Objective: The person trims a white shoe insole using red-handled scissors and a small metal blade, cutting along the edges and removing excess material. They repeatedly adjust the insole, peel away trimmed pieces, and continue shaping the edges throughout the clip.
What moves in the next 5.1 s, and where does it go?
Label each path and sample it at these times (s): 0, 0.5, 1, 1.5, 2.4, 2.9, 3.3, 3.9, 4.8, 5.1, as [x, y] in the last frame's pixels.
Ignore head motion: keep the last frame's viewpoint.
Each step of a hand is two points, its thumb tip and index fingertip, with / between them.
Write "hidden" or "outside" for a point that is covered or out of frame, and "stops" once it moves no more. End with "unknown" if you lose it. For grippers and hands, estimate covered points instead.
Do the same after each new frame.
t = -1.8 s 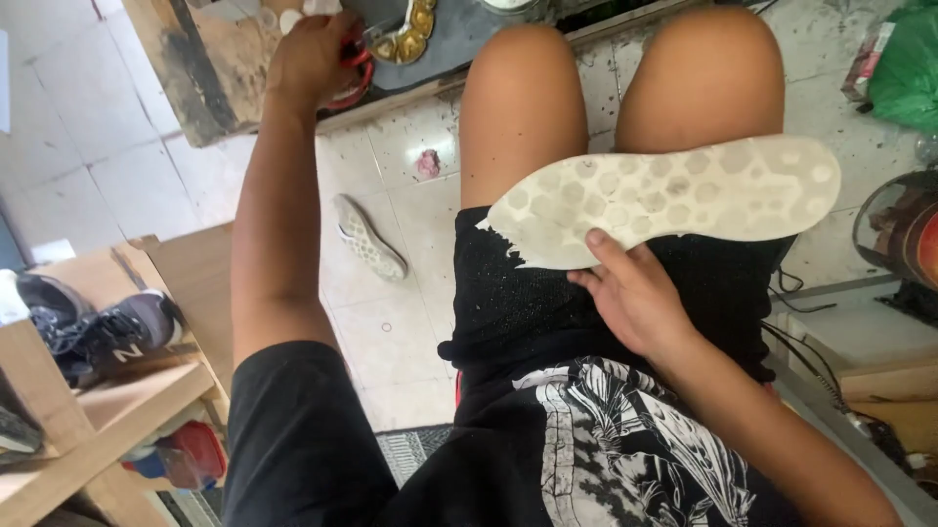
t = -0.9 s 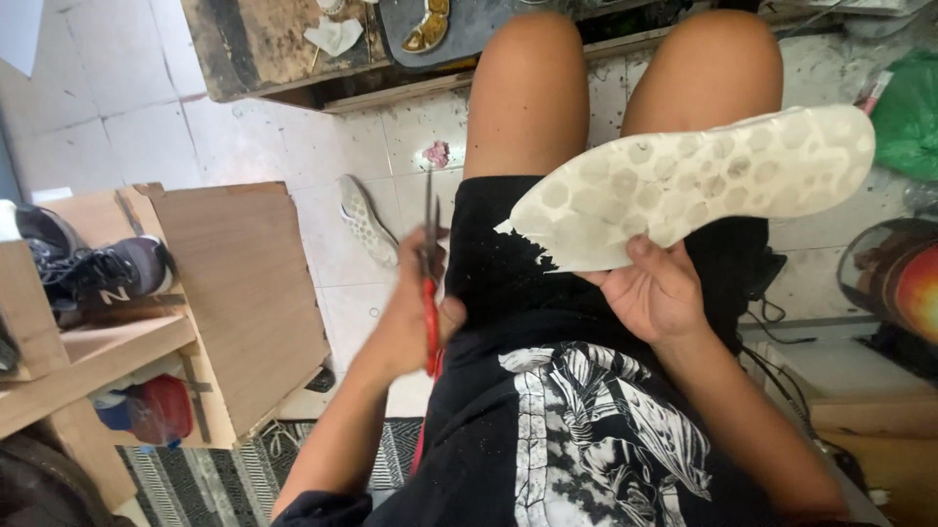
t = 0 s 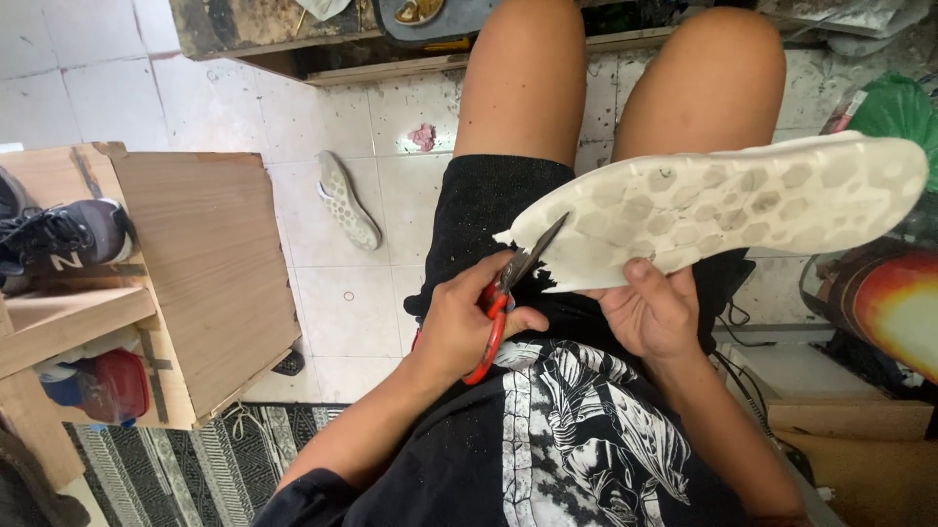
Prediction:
white hexagon-patterned shoe insole: [709, 208] [706, 217] [738, 227] [730, 227] [725, 226] stops
red-handled scissors: [506, 290] [507, 304] [510, 298] [506, 296] [510, 304] [510, 302] [515, 315] [523, 313] stops
left hand: [547, 327]/[515, 260] [556, 325]/[523, 258] [558, 328]/[522, 256] [554, 325]/[519, 265] [562, 339]/[537, 260] [557, 335]/[535, 272] [568, 335]/[549, 267] [570, 348]/[546, 280] [576, 347]/[553, 273] [576, 349]/[554, 279]
right hand: [635, 268]/[646, 191] [644, 277]/[654, 206] [657, 288]/[698, 216] [644, 287]/[670, 210] [647, 296]/[659, 221] [647, 290]/[652, 218] [655, 300]/[658, 228] [657, 302]/[661, 224] [662, 305]/[656, 254] [662, 304]/[653, 262]

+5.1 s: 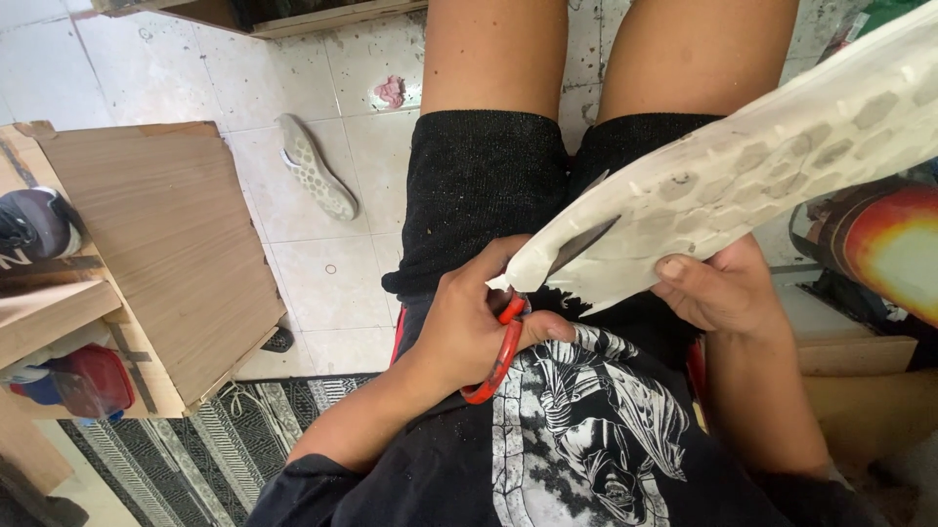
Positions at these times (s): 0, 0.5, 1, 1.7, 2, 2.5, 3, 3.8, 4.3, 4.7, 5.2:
red-handled scissors: [514, 300] [516, 300] [522, 306] [518, 301] [522, 309] [521, 309] [516, 302] [523, 307] [517, 312] [520, 308] [521, 319]
left hand: [573, 330]/[545, 251] [573, 333]/[540, 251] [583, 324]/[555, 244] [575, 331]/[546, 247] [576, 316]/[555, 244] [584, 336]/[559, 260] [571, 339]/[542, 257] [579, 338]/[552, 264] [571, 340]/[551, 275] [574, 344]/[558, 255] [572, 348]/[553, 272]
right hand: [665, 268]/[654, 221] [669, 268]/[657, 212] [669, 273]/[656, 217] [669, 266]/[651, 222] [671, 280]/[660, 242] [678, 275]/[657, 214] [676, 276]/[646, 245] [683, 275]/[651, 249] [682, 276]/[662, 267] [677, 301]/[741, 320] [680, 296]/[648, 262]

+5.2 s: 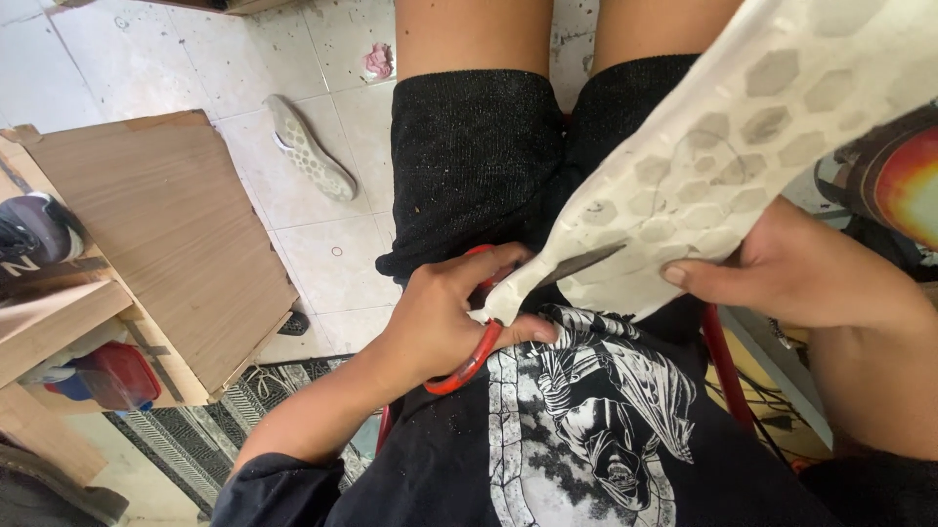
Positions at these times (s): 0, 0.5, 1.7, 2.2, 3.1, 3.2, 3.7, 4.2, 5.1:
white hexagon-patterned shoe insole: [740, 129] [724, 123] [712, 134] [722, 159] [705, 142] [698, 137] [689, 100] [835, 36] [760, 61]
red-handled scissors: [497, 310] [500, 313] [505, 302] [508, 293] [512, 295] [511, 297] [510, 283] [367, 201] [380, 79]
left hand: [551, 339]/[530, 256] [553, 331]/[539, 268] [549, 333]/[535, 266] [561, 332]/[549, 242] [556, 330]/[538, 262] [553, 331]/[539, 269] [546, 346]/[528, 233] [395, 195]/[390, 168] [449, 76]/[392, 24]
right hand: [670, 274]/[635, 238] [671, 268]/[644, 221] [654, 277]/[626, 240] [644, 290]/[618, 265] [646, 283]/[621, 259] [643, 285]/[616, 256] [628, 256]/[645, 171] [748, 180]/[783, 77] [698, 188]/[705, 101]

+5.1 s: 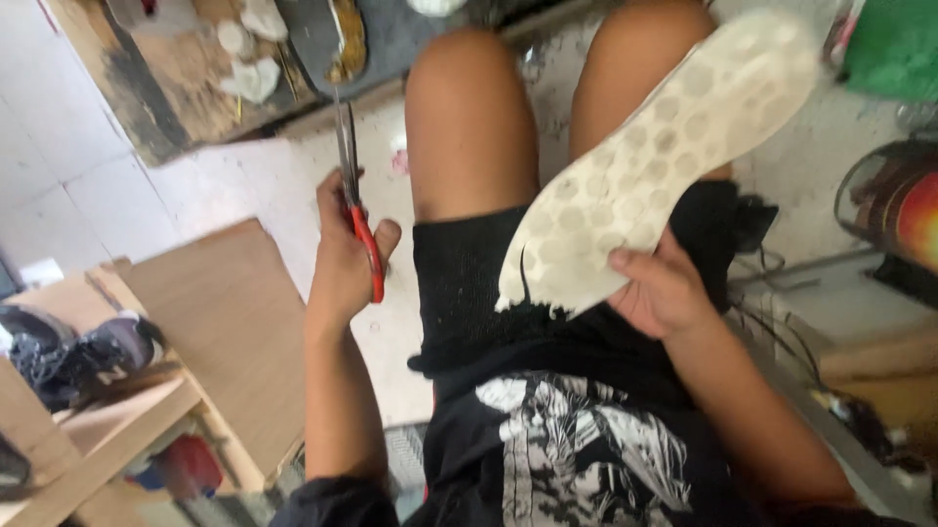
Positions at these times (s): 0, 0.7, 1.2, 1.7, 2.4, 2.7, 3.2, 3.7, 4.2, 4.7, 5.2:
white hexagon-patterned shoe insole: [645, 164] [617, 193] [606, 191] [637, 185] [615, 208] [606, 205] [587, 213] [554, 232] [564, 236] [566, 232] [576, 226]
red-handled scissors: [356, 214] [284, 94] hidden hidden [302, 73] stops
small metal blade: hidden hidden hidden hidden hidden hidden hidden hidden [500, 274] [514, 269] [519, 267]
left hand: [398, 213]/[362, 175] [306, 103]/[278, 56] unknown
right hand: [620, 264]/[613, 195] [605, 281]/[591, 214] [604, 274]/[585, 212] [610, 283]/[585, 229] [598, 294]/[567, 240] [602, 294]/[564, 250] [576, 281]/[539, 247] [557, 274]/[533, 263] [552, 282]/[542, 261] [561, 281]/[544, 268] [570, 281]/[550, 264]

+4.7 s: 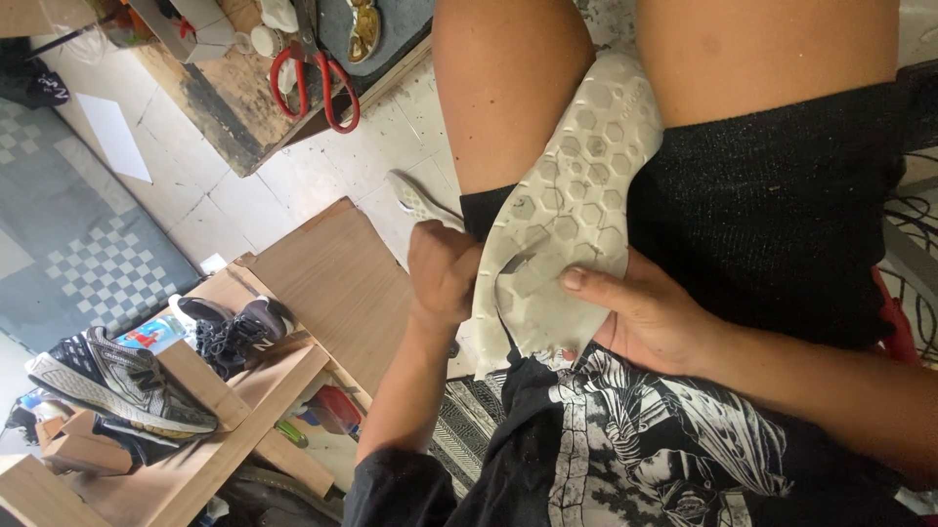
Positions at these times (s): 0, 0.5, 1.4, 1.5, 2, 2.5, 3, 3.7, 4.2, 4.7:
white hexagon-patterned shoe insole: [572, 212] [584, 202] [589, 205] [591, 202] [584, 215] [588, 211] [575, 218] [567, 205] [571, 207] [568, 215]
small metal blade: [519, 261] [532, 252] [543, 253] [544, 250] [538, 273] [551, 257] [525, 281] [524, 246] [535, 244] [535, 249]
left hand: [484, 272]/[491, 248] [490, 263]/[491, 261] [495, 249]/[490, 264] [493, 248]/[488, 264] [494, 286]/[489, 287] [505, 272]/[504, 266] [485, 272]/[484, 269] [501, 262]/[500, 244] [505, 263]/[507, 232] [504, 263]/[506, 238]
right hand: [567, 277]/[549, 260] [578, 277]/[556, 255] [571, 277]/[553, 252] [569, 276]/[554, 256] [567, 291]/[562, 256] [569, 298]/[562, 262] [564, 292]/[546, 265] [564, 269]/[543, 244] [554, 268]/[542, 230] [546, 270]/[536, 234]

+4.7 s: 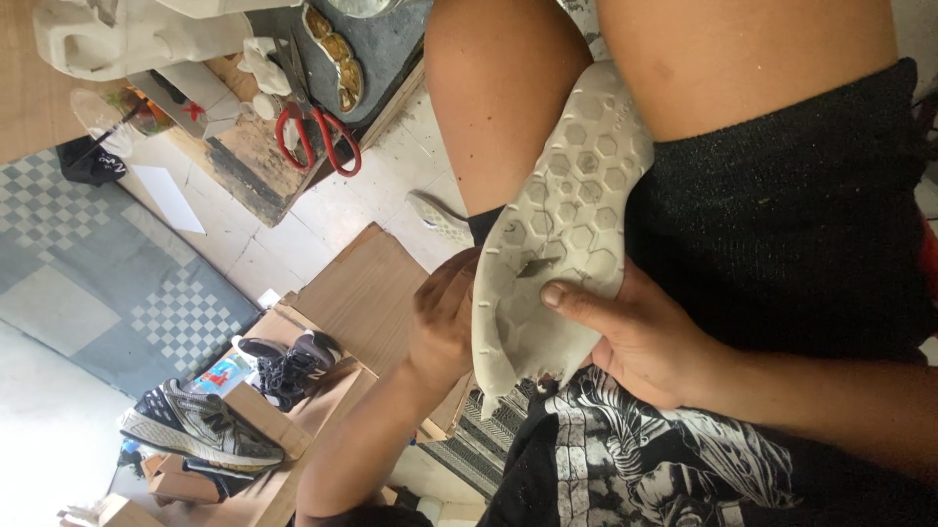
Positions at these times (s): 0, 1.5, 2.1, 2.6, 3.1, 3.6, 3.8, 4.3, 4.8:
white hexagon-patterned shoe insole: [563, 227] [566, 256] [559, 257] [573, 253] [567, 263] [575, 266] [581, 263] [587, 260] [592, 257]
small metal blade: [532, 268] [539, 284] [520, 294] [545, 274] [546, 262] [534, 273] [541, 260] [532, 250] hidden
left hand: [503, 287]/[501, 261] [516, 309]/[501, 285] [509, 314]/[497, 296] [527, 311]/[506, 283] [526, 277]/[512, 255] [518, 268]/[507, 251] [500, 254]/[493, 241] [472, 248]/[467, 239] [468, 256]/[466, 248]
right hand: [547, 289]/[535, 249] [552, 312]/[541, 279] [561, 309]/[548, 278] [559, 311]/[550, 272] [552, 319]/[543, 283] [559, 329]/[553, 292] [564, 327]/[559, 288] [579, 331]/[566, 297] [577, 321]/[562, 285]

